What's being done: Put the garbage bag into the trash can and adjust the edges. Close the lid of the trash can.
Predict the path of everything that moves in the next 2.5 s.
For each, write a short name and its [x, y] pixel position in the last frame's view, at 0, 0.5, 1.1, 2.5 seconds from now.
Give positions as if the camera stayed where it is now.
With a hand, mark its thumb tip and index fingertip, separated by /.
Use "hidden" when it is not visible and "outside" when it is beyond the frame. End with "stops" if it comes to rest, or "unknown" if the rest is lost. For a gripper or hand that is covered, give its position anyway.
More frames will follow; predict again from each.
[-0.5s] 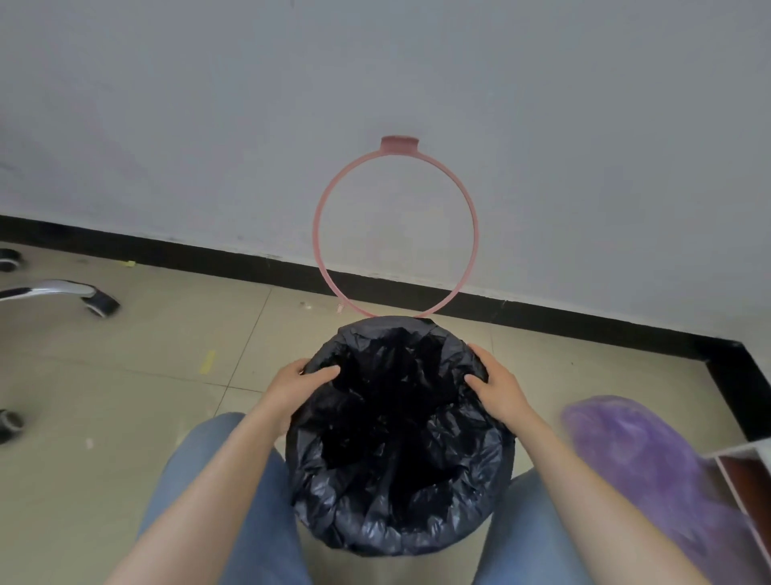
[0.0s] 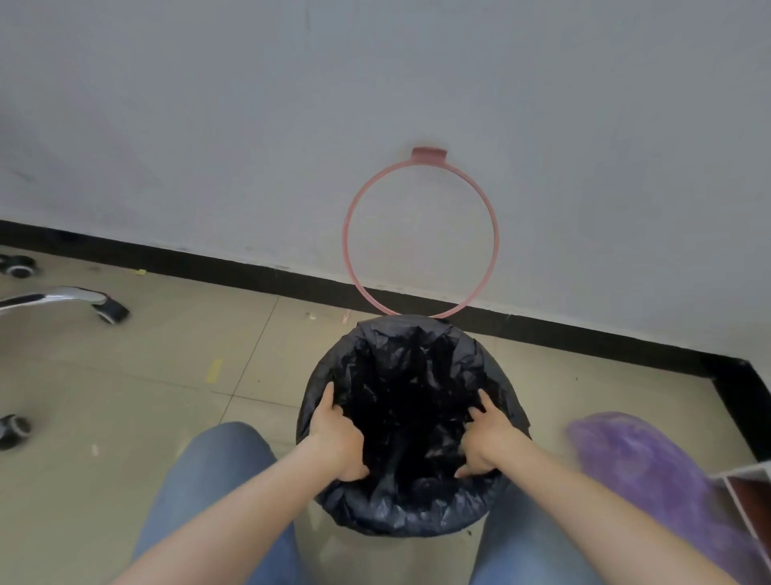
trash can lined with black garbage bag: [411, 425] [411, 427] [417, 422] [407, 377]
pink ring lid: [420, 239] [420, 239] [420, 239] [415, 329]
left hand: [369, 462]/[359, 425] [356, 382]/[350, 333] [335, 384]/[333, 366] [329, 361]/[333, 353]
right hand: [452, 469]/[459, 435] [433, 372]/[419, 335] [365, 478]/[369, 480] [488, 364]/[452, 318]

